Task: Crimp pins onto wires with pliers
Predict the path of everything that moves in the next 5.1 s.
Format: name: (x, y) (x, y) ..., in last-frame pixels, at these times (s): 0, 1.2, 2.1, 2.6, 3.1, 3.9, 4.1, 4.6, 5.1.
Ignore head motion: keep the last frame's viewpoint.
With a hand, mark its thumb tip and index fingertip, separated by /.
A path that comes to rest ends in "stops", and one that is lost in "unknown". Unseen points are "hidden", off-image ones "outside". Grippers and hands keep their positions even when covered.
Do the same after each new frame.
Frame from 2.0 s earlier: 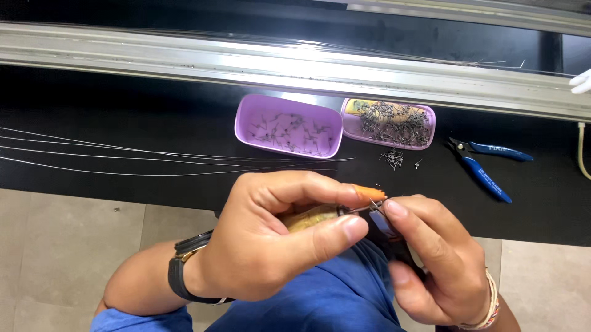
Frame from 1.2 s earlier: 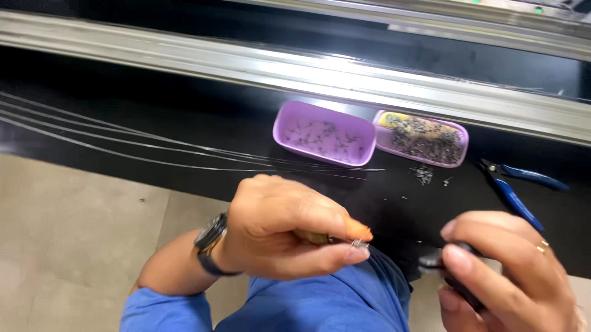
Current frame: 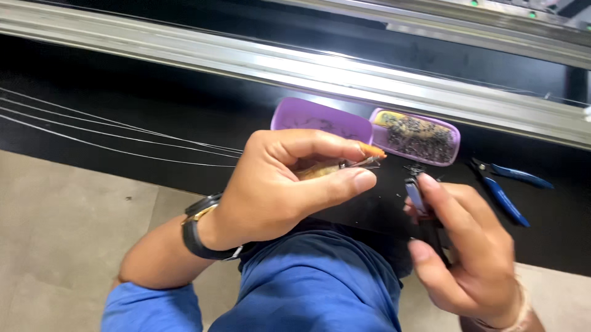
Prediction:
gray flat-nose pliers with black handles: (423, 214) (527, 207) (487, 259) (477, 229) (475, 204) (537, 219) (542, 225) (513, 292) (514, 233)
blue-handled flush cutters: (499, 180) (506, 191) (476, 224) (471, 207) (510, 185) stops
wooden-handled mandrel tool: (323, 171) (364, 187) hidden hidden hidden (413, 244) (409, 240) (400, 228) (391, 217)
small coiled wire pin: (371, 161) (420, 188) (434, 216) hidden hidden hidden hidden hidden hidden
small coiled wire pin: hidden hidden hidden hidden hidden (475, 228) (481, 229) (466, 229) (445, 213)
left hand: (367, 184)/(369, 161) (414, 194)/(417, 188) (429, 218)/(431, 210) (417, 198)/(417, 196) (332, 143)/(343, 113) (445, 252)/(463, 223) (449, 252)/(473, 228) (452, 242)/(469, 219) (435, 236)/(448, 209)
right hand: (418, 240)/(427, 183) (500, 212)/(524, 201) (480, 251)/(491, 234) (476, 232)/(493, 212) (474, 201)/(471, 191) (479, 231)/(513, 213) (483, 235)/(521, 219) (471, 237)/(517, 268) (474, 248)/(490, 226)

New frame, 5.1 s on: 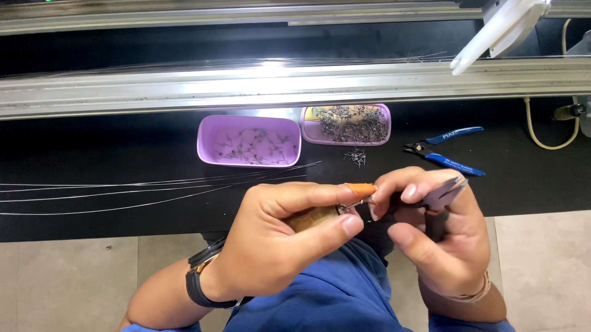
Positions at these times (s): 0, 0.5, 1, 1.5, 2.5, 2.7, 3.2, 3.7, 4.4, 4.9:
gray flat-nose pliers with black handles: (432, 203) (457, 200) (445, 227) (386, 204) (381, 225) (379, 221) (379, 216) (364, 221) (361, 219) (364, 224)
wooden-handled mandrel tool: (314, 218) (329, 230) (343, 216) (289, 198) (281, 213) (276, 213) (273, 212) (292, 204) (278, 215) (273, 213)
small coiled wire pin: (367, 199) (382, 196) (381, 195) (335, 172) (338, 195) (332, 191) (331, 186) (330, 182) (337, 190) (336, 191)
left hand: (357, 226)/(365, 196) (360, 230)/(360, 193) (356, 224)/(374, 207) (326, 200)/(331, 170) (319, 220)/(324, 191) (315, 220)/(320, 193) (317, 216)/(319, 189) (307, 211)/(317, 196) (321, 216)/(313, 163) (312, 220)/(319, 189)
right hand: (402, 226)/(412, 201) (393, 205)/(431, 193) (387, 217)/(426, 211) (379, 230)/(386, 169) (405, 252)/(372, 195) (387, 251)/(373, 191) (384, 256)/(375, 194) (357, 235)/(367, 196) (364, 237)/(367, 198) (373, 258)/(362, 196)

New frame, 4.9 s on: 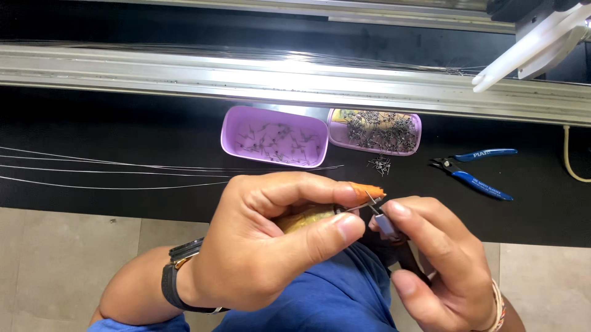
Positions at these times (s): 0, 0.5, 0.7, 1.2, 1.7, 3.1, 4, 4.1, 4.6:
gray flat-nose pliers with black handles: (395, 238) (398, 251) (409, 244) (389, 267) (374, 274) (452, 189) (430, 193) (425, 194) (462, 211)
wooden-handled mandrel tool: (310, 219) (306, 220) (301, 219) hidden hidden (262, 165) (287, 198) (293, 204) (340, 228)
small coiled wire pin: (374, 202) (360, 206) (354, 208) (292, 283) (301, 290) (303, 145) hidden hidden hidden
left hand: (353, 231)/(362, 200) (358, 223)/(360, 217) (352, 237)/(347, 205) (292, 295)/(298, 269) (289, 306)/(300, 279) (298, 161)/(303, 141) (311, 195)/(319, 161) (318, 200)/(327, 166) (373, 236)/(383, 204)
right hand: (401, 275)/(396, 209) (406, 279)/(388, 220) (412, 287)/(406, 217) (399, 287)/(363, 269) (370, 259)/(338, 274) (429, 190)/(435, 169) (433, 197)/(425, 188) (424, 197)/(420, 189) (431, 194)/(441, 193)

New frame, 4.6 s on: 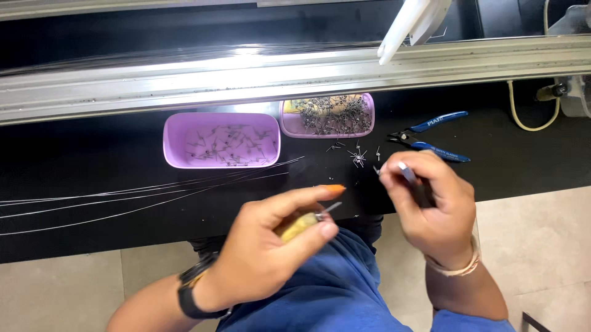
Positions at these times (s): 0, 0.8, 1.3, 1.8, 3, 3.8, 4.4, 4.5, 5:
gray flat-nose pliers with black handles: (416, 185) (424, 220) (395, 193) (356, 216) (343, 230) (342, 239) (374, 246) (363, 251) (324, 273)
wooden-handled mandrel tool: (300, 226) (322, 223) (290, 217) (261, 223) (267, 218) (246, 235) (200, 265) (191, 284) (197, 238)
small coiled wire pin: (377, 172) (370, 195) (342, 192) (315, 196) (307, 193) (311, 222) (247, 258) (234, 284) (231, 328)
left hand: (333, 228)/(339, 193) (360, 225)/(366, 192) (330, 218)/(331, 196) (302, 225)/(302, 200) (281, 233)/(291, 218) (292, 230)/(295, 223) (262, 265)/(239, 252) (250, 286)/(230, 270) (228, 329)/(234, 302)
right hand: (386, 173)/(395, 170) (378, 200)/(402, 200) (396, 233)/(371, 190) (360, 247)/(352, 186) (351, 262)/(340, 199) (354, 262)/(331, 211) (376, 266)/(364, 236) (368, 266)/(346, 249) (316, 268)/(291, 278)

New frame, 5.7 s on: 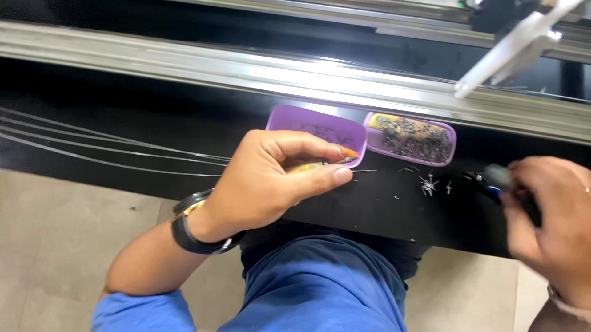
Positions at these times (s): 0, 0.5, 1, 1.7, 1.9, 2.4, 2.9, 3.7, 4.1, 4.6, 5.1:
gray flat-nose pliers with black handles: (517, 191) (536, 198) (482, 261) (460, 257) (451, 252) (513, 203) (449, 198) (470, 190) (462, 192) (438, 217) (424, 212)
blue-handled flush cutters: (499, 191) (519, 195) (475, 224) (461, 226) (455, 224) (512, 184) stops
wooden-handled mandrel tool: (307, 168) (335, 181) hidden hidden hidden hidden hidden (406, 210) (406, 206) (352, 187) (352, 190)
small coiled wire pin: (347, 160) (385, 181) (419, 212) (412, 213) hidden hidden hidden hidden hidden hidden hidden
small coiled wire pin: hidden hidden hidden hidden hidden hidden hidden (446, 204) (440, 202) (410, 176) (406, 182)
left hand: (347, 178)/(350, 159) (380, 190)/(385, 182) (412, 214)/(417, 208) (406, 217)/(409, 209) (403, 216)/(405, 209) (314, 149)/(327, 125) (356, 202)/(370, 173) (415, 222)/(442, 207) (416, 213)/(439, 204) (396, 196)/(408, 171) (396, 203)/(408, 175)
right hand: (498, 192)/(504, 175) (504, 206)/(533, 190) (480, 255)/(485, 231) (473, 236)/(471, 231) (470, 237)/(468, 228) (496, 201)/(511, 196) (462, 206)/(446, 189) (446, 206)/(453, 181) (435, 207)/(445, 184) (427, 242)/(449, 187) (413, 235)/(437, 193)

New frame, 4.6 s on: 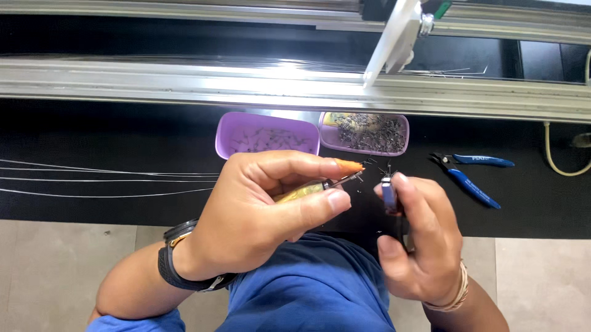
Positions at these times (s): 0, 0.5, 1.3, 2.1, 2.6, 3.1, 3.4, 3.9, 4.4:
gray flat-nose pliers with black handles: (393, 210) (380, 207) (384, 227) (376, 229) (394, 246) (377, 233) (380, 241) (411, 247) (370, 260)
wooden-handled mandrel tool: (301, 194) (300, 197) (299, 213) (321, 204) (294, 221) (293, 219) (286, 215) hidden hidden
small coiled wire pin: (356, 175) (356, 181) (360, 200) (360, 186) (358, 208) (358, 201) (360, 215) (320, 233) (290, 285)
left hand: (343, 197)/(355, 170) (342, 206)/(352, 175) (341, 224)/(349, 198) (328, 236)/(348, 204) (335, 233)/(347, 204) (338, 227)/(347, 199) (341, 221)/(344, 211) (325, 246)/(316, 224) (287, 297)/(295, 271)
right hand: (386, 236)/(400, 179) (374, 230)/(389, 186) (393, 257)/(385, 202) (364, 243)/(385, 199) (410, 274)/(374, 218) (380, 266)/(378, 208) (390, 263)/(374, 216) (413, 273)/(403, 236) (378, 267)/(341, 262)

